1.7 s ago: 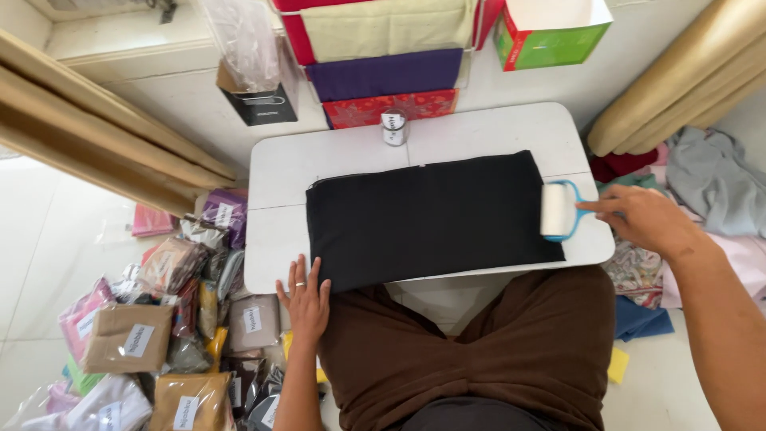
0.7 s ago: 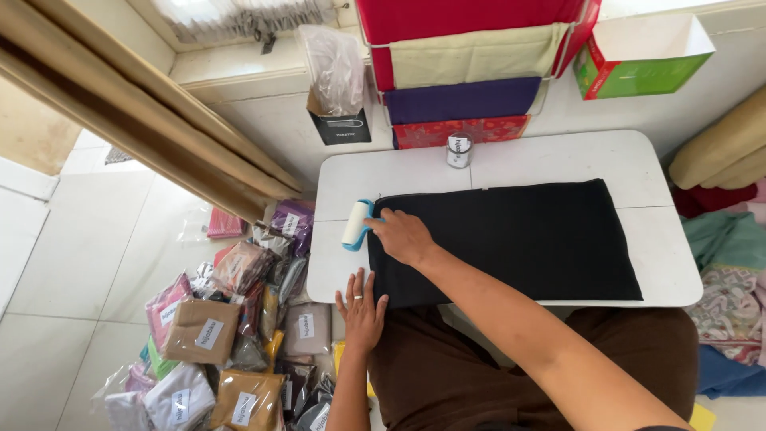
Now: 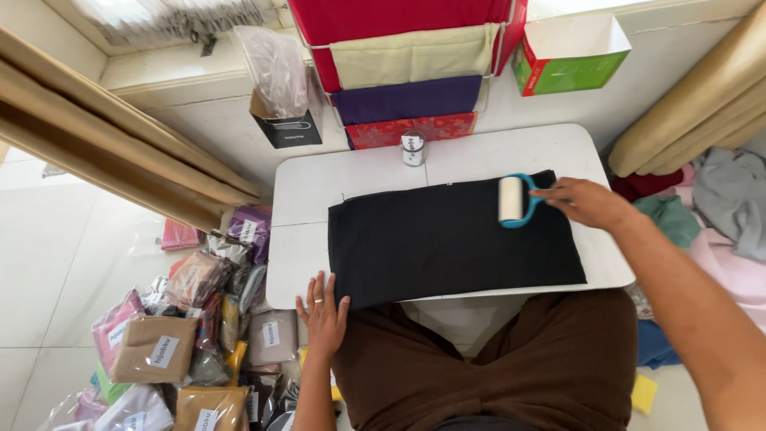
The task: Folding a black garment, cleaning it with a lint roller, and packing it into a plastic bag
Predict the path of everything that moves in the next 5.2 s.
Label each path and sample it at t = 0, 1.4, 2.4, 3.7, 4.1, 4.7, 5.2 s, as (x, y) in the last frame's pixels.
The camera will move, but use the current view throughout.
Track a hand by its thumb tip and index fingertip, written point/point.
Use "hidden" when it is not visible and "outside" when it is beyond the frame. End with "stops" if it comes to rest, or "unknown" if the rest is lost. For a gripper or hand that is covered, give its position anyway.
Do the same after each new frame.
blue lint roller: (517, 200) (337, 219) (544, 245) (519, 272) (477, 182) (498, 287) (462, 205)
left hand: (347, 299)/(330, 276) (349, 299)/(323, 274) (354, 305)/(330, 275) (347, 271)/(342, 253) (354, 274)/(344, 254) stops
right hand: (556, 203)/(531, 194) (351, 227)/(341, 214) (546, 276)/(557, 254) (529, 296)/(525, 278) (474, 199)/(484, 184) (501, 319)/(510, 292) (473, 225)/(471, 210)

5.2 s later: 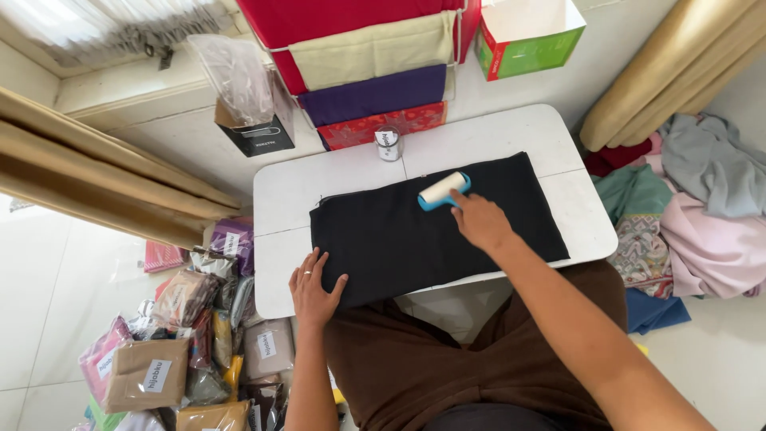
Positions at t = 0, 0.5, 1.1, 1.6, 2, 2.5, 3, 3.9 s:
blue lint roller: (444, 192) (450, 234) (404, 209) (403, 247) (406, 275) (350, 204) (372, 291) (317, 227)
left hand: (347, 276)/(327, 254) (348, 273)/(328, 253) (349, 275)/(329, 254) (349, 273)/(329, 253) (340, 270)/(322, 248) (333, 273)/(327, 253) (324, 273)/(329, 250) (302, 270)/(293, 248)
right hand: (457, 210)/(454, 196) (446, 266)/(457, 244) (415, 232)/(413, 214) (401, 282)/(410, 257) (423, 298)/(419, 283) (355, 227)/(357, 210) (371, 324)/(379, 298) (328, 248)/(326, 230)

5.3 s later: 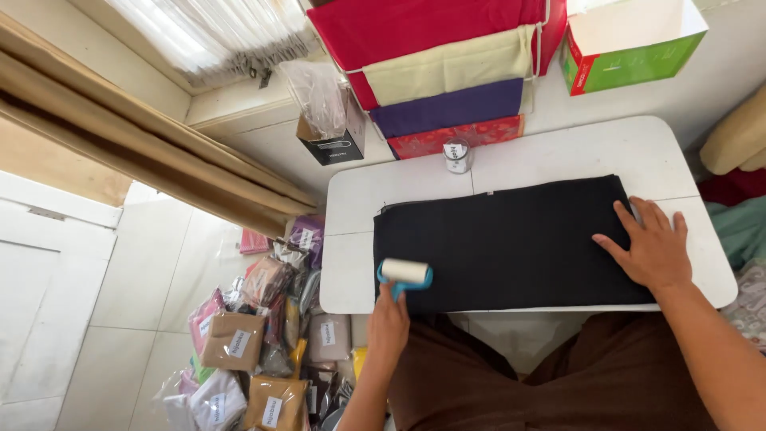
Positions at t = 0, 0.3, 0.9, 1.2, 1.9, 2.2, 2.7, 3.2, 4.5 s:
blue lint roller: (405, 275) (413, 200) (422, 227) (543, 203) (460, 234) (373, 266) (501, 250) (635, 253) (558, 269)
left hand: (402, 295)/(393, 284) (412, 215)/(399, 204) (406, 233)/(402, 218) (528, 211)/(521, 197) (443, 243)/(436, 225) (359, 275)/(351, 259) (483, 259)/(479, 241) (615, 260)/(600, 244) (539, 282)/(531, 264)
right hand: (599, 239)/(621, 206) (606, 237)/(628, 205) (673, 232)/(706, 197) (695, 239)/(747, 206) (712, 237)/(746, 217) (705, 240)/(739, 219) (700, 236)/(732, 220) (706, 236)/(738, 220) (688, 286)/(724, 259)

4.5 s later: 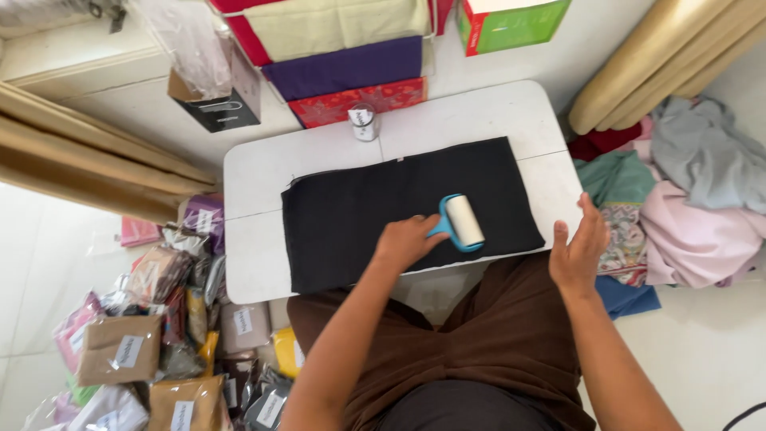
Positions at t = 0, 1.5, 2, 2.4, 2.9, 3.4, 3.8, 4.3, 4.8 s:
black garment: (409, 213) (408, 216) (411, 210) (410, 217) (403, 229) (403, 215) (392, 219) (401, 211) (401, 221)
blue lint roller: (460, 223) (508, 7) (524, 6) stops
left hand: (444, 237)/(436, 221) (342, 261)/(346, 255) (318, 291)/(316, 267) (306, 294)/(312, 287) (284, 280)/(293, 270) (291, 217)/(288, 218) (353, 252)/(343, 221) (309, 255)/(282, 219) unknown
right hand: (558, 221)/(582, 194) (493, 2)/outside (528, 255)/(518, 229) (537, 252)/(529, 246) (535, 224)/(532, 218) (509, 173)/(518, 161) (397, 234)/(394, 200) (497, 195)/(508, 161) (516, 71)/(541, 41)

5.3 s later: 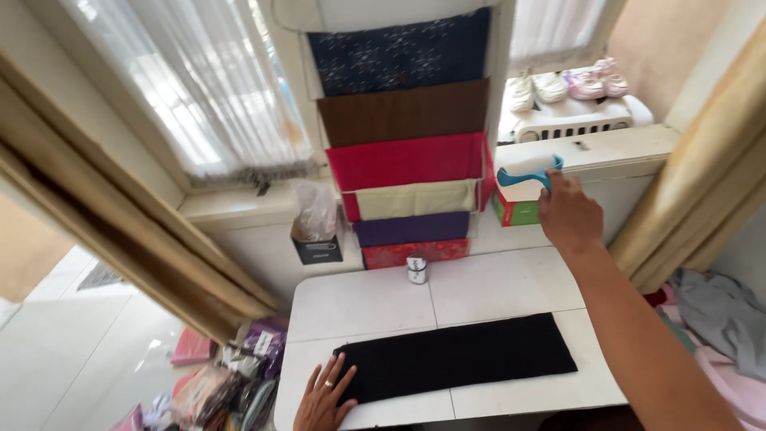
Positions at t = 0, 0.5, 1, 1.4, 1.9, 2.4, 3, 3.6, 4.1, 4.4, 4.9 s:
black garment: (452, 356) (450, 343) (444, 348) (440, 347) (438, 352) (442, 347) stops
blue lint roller: (530, 172) (421, 348) (562, 346) (511, 342) (363, 365) (373, 357) (571, 342) (382, 361) (340, 346) (390, 341) (555, 317)
left hand: (357, 400)/(350, 364) (349, 370)/(344, 347) (347, 379)/(343, 353) (331, 384)/(328, 354) (323, 383)/(319, 352) (352, 377)/(348, 351) (353, 375)/(347, 354) (334, 376)/(328, 350) (338, 376)/(316, 350) (347, 372)/(345, 354) (341, 371)/(338, 360)
right hand: (542, 193)/(548, 176) (444, 352)/(436, 340) (591, 349)/(572, 333) (539, 341)/(522, 329) (383, 360)/(370, 355) (398, 353)/(384, 345) (604, 347)/(583, 331) (408, 361)/(392, 352) (361, 348)/(350, 338) (412, 335)/(397, 327) (587, 314)/(565, 302)

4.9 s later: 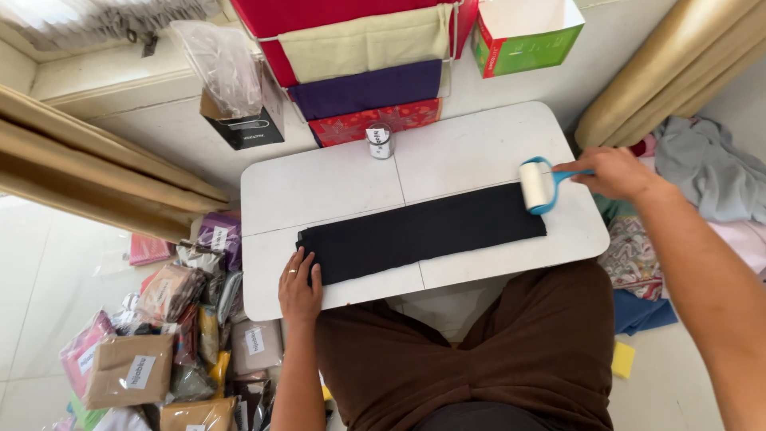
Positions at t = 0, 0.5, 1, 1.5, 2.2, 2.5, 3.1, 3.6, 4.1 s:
black garment: (424, 232) (429, 232) (431, 232) (424, 229) (425, 228) (426, 232) (423, 227) (459, 224) (460, 229)
blue lint roller: (540, 184) (463, 242) (326, 279) (468, 240) outside (544, 28) stops
left hand: (316, 265)/(312, 254) (311, 271)/(308, 250) (294, 272)/(283, 248) (317, 266)/(310, 244) (316, 265)/(307, 251) (316, 264)/(306, 251) (317, 265)/(299, 248) (317, 266)/(299, 249) (340, 259)/(336, 245)
right hand: (578, 180)/(556, 169) (491, 234)/(471, 229) (349, 280)/(335, 272) (501, 245)/(485, 232) (591, 18)/outside (565, 16)/outside (517, 200)/(539, 202) (564, 187)/(577, 186) (479, 196)/(485, 191)

